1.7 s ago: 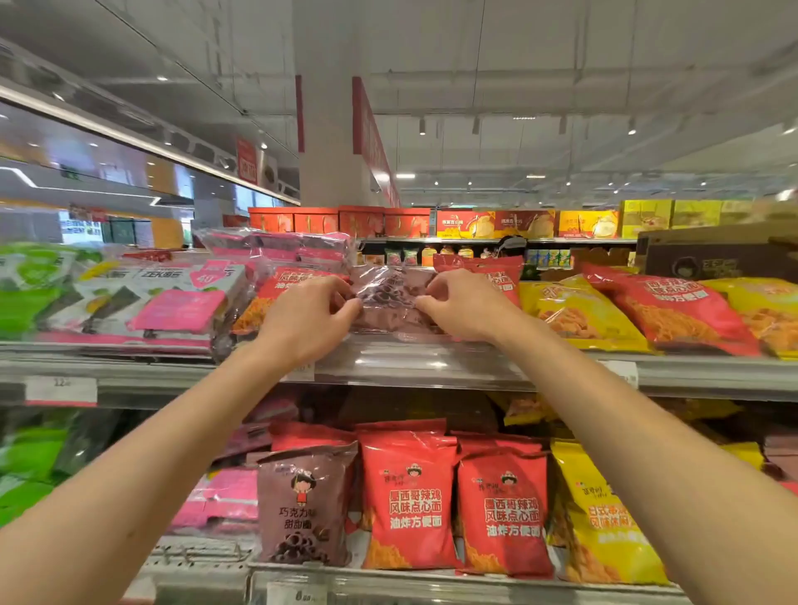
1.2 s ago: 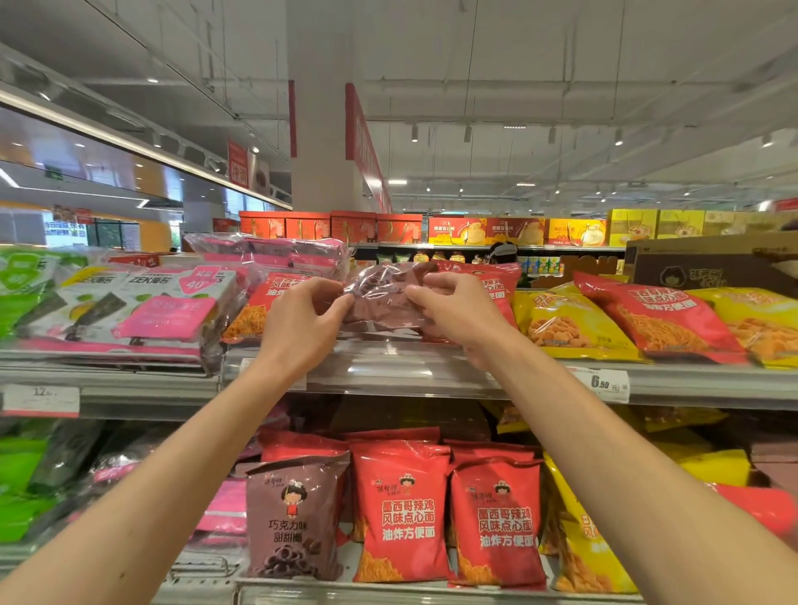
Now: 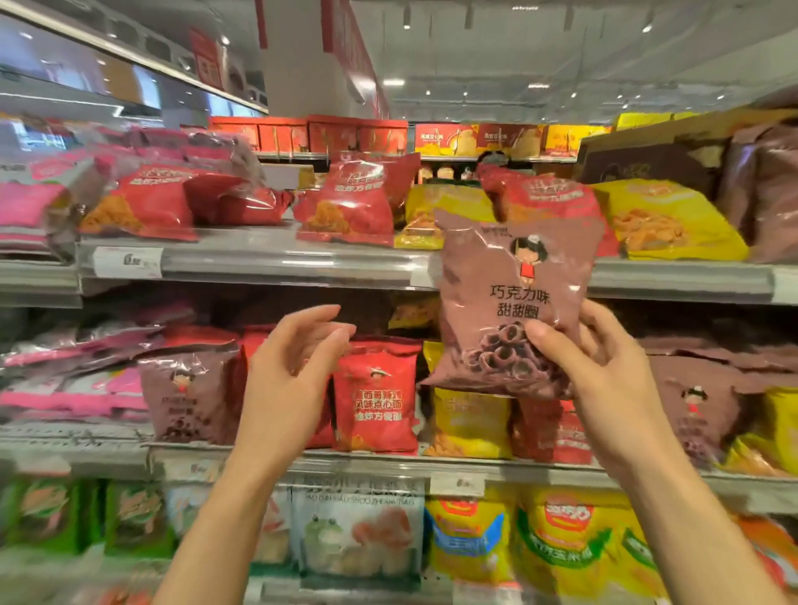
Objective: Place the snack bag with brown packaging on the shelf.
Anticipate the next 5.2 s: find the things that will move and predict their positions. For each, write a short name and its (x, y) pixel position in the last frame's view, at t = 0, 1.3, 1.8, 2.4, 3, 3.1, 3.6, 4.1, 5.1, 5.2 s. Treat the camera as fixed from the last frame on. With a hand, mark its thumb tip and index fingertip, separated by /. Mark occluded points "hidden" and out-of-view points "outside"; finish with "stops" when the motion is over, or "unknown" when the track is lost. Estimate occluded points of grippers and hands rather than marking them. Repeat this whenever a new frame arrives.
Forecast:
brown chocolate ring snack bag: (514, 303) outside outside outside outside outside outside outside outside outside
left hand: (344, 335)/(341, 312) (634, 399)/(626, 381) outside outside outside outside outside outside outside outside
right hand: (532, 335)/(544, 300) outside outside outside outside outside outside outside outside outside

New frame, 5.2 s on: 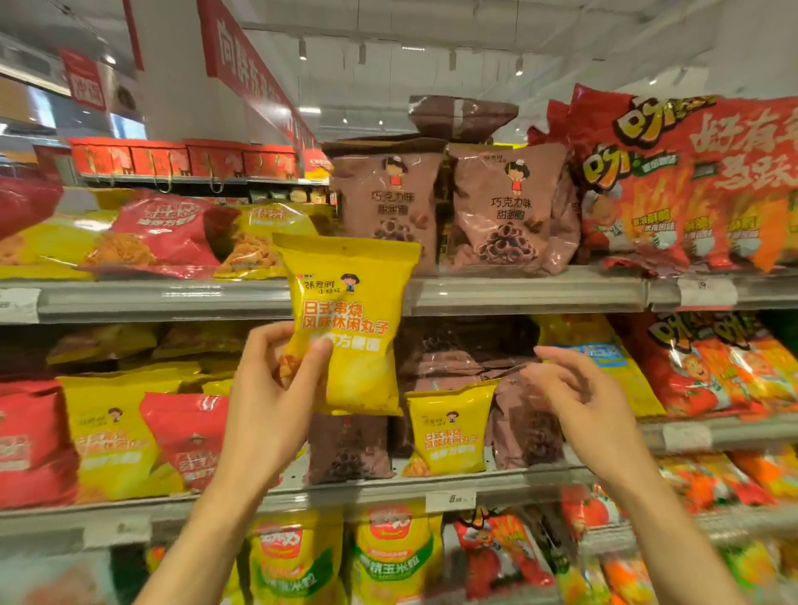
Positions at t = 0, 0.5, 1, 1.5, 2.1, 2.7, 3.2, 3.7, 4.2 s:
yellow snack bag: (345, 324) (279, 438) (183, 441) outside outside outside (5, 192) (165, 234) (183, 238)
red noodle snack bag: (155, 236) (155, 236) (155, 236) (155, 236) (155, 236) (145, 224) (179, 173) (240, 206) (249, 205)
left hand: (324, 338)/(304, 329) (265, 467)/(239, 461) (152, 481)/(135, 466) outside outside outside outside (130, 204)/(112, 196) (186, 235)/(196, 205)
right hand: (530, 371)/(529, 353) (490, 474)/(490, 454) (391, 468)/(394, 449) (196, 483)/(204, 463) (141, 230)/(160, 220) (159, 215)/(204, 218) (216, 159)/(237, 171) (279, 193)/(298, 188) (284, 193)/(302, 191)

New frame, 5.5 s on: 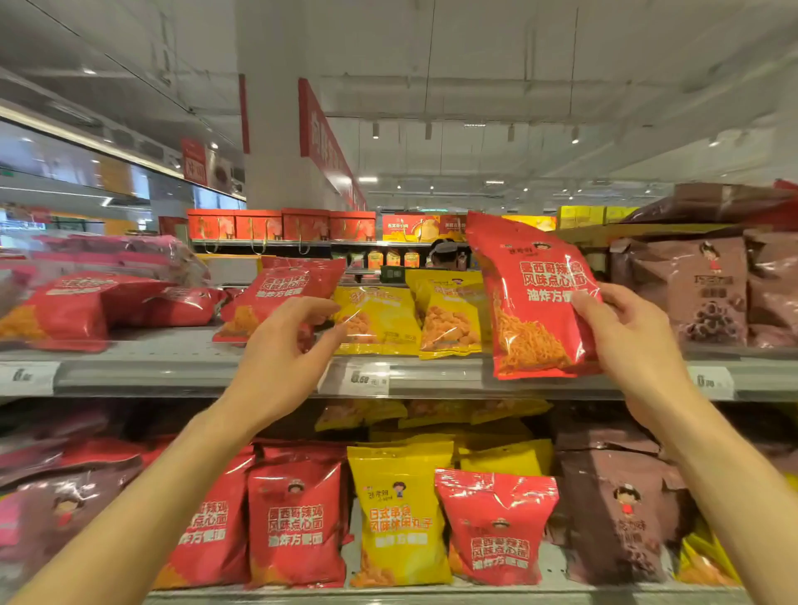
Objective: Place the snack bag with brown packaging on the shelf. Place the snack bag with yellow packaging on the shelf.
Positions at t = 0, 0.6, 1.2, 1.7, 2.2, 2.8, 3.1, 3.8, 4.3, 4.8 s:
red noodle snack bag: (536, 297) (302, 317) (176, 269) (162, 305) (150, 307) (161, 316) stops
left hand: (344, 325)/(342, 307) (73, 323)/(89, 303) (51, 318)/(84, 299) (58, 317)/(80, 297) (61, 317)/(89, 294) (181, 312)/(205, 280) (181, 314)/(204, 283) outside/(4, 410) (19, 552)/(9, 523) (35, 537)/(42, 517)
right hand: (579, 289)/(574, 281) (341, 309)/(346, 303) (202, 266)/(238, 244) (190, 290)/(196, 278) (163, 308)/(192, 280) (260, 311)/(271, 281) (247, 316)/(274, 286) (209, 414)/(217, 397) outside outside

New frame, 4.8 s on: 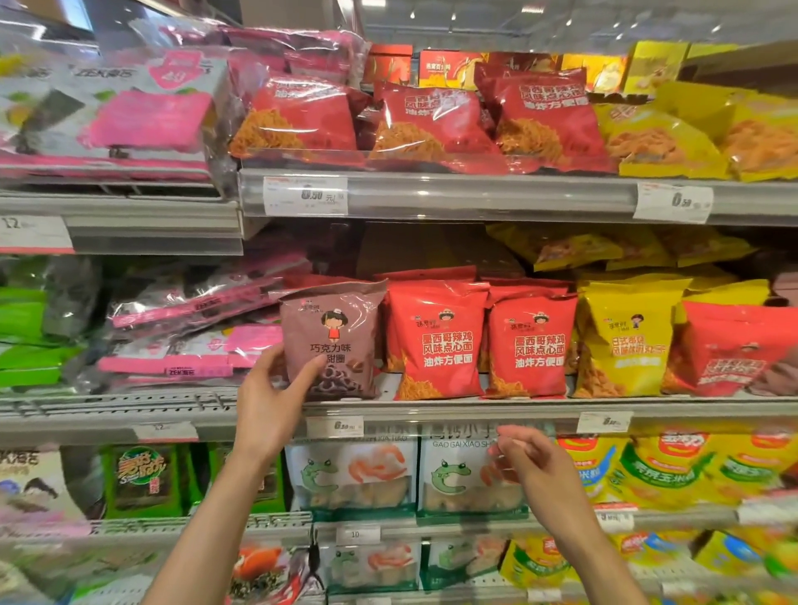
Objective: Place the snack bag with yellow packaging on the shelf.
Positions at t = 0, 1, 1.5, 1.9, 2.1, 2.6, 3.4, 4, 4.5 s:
brown chocolate ring snack bag: (332, 341) (582, 460) (776, 489) outside outside outside outside outside outside
left hand: (324, 358)/(303, 344) (526, 459)/(518, 440) (624, 478)/(622, 463) (686, 445)/(687, 434) (729, 429)/(727, 423) outside outside outside outside
right hand: (504, 446)/(496, 439) (596, 482)/(582, 449) (792, 516)/(770, 488) outside outside outside outside outside outside

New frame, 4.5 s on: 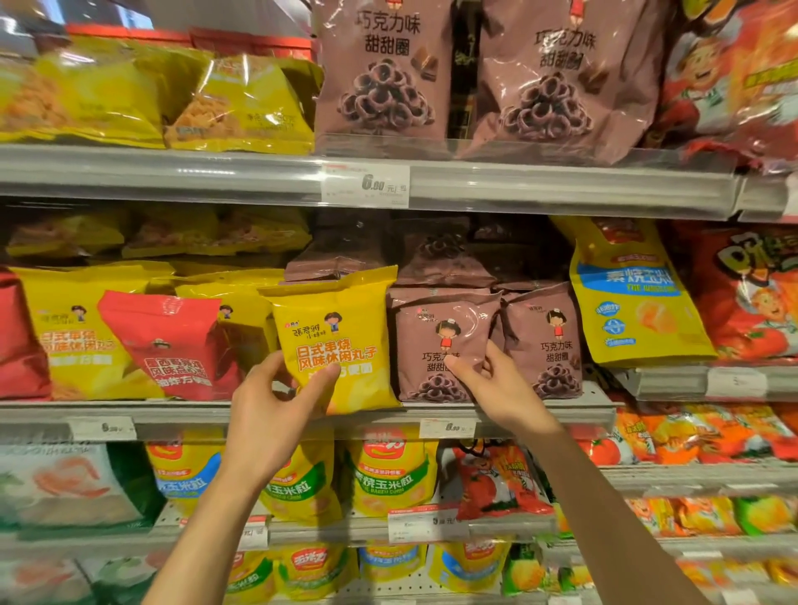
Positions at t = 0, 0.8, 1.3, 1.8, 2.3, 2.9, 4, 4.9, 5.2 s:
yellow snack bag: (335, 341) (280, 390) (116, 411) (10, 380) (11, 363) (125, 328) (219, 343) stops
red noodle snack bag: (170, 346) (170, 346) (170, 346) (170, 346) (167, 331) (221, 334) (289, 401) (62, 512) outside
left hand: (331, 364)/(322, 362) (273, 418)/(269, 409) (80, 440)/(107, 431) outside/(2, 410) outside/(6, 383) (121, 345)/(93, 370) (147, 393)/(148, 372) outside outside
right hand: (447, 353)/(463, 333) (459, 424)/(462, 416) (290, 478)/(322, 466) (226, 401)/(241, 387) (169, 333)/(214, 319) (230, 322)/(261, 313) (289, 406)/(321, 390) (37, 539)/(103, 510) outside

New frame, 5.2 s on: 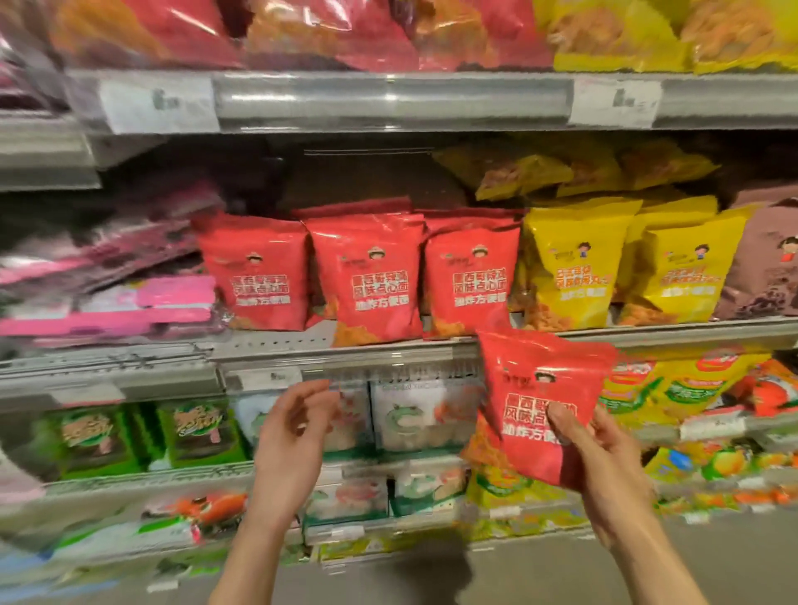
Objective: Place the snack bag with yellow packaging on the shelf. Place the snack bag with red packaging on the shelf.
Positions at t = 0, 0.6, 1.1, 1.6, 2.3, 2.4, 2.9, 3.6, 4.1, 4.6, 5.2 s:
red noodle snack bag: (539, 405) (352, 279) (257, 283) (254, 277) (269, 285) (265, 287) stops
left hand: (330, 397)/(334, 389) (325, 305)/(313, 279) (239, 295)/(222, 279) (243, 291)/(215, 277) (267, 321)/(237, 292) (250, 318)/(226, 295) (258, 400)/(254, 389) (468, 448)/(473, 444) (556, 443)/(554, 434) (527, 426)/(534, 418) (506, 415)/(487, 378)
right hand: (554, 417)/(547, 395) (363, 275)/(365, 265) (355, 315)/(362, 255) (356, 321)/(365, 257) (357, 317)/(367, 258) (366, 315)/(378, 261) (473, 438)/(467, 433) (636, 451)/(626, 447) (700, 431)/(696, 433) (662, 434)/(651, 434) (574, 398)/(570, 380)

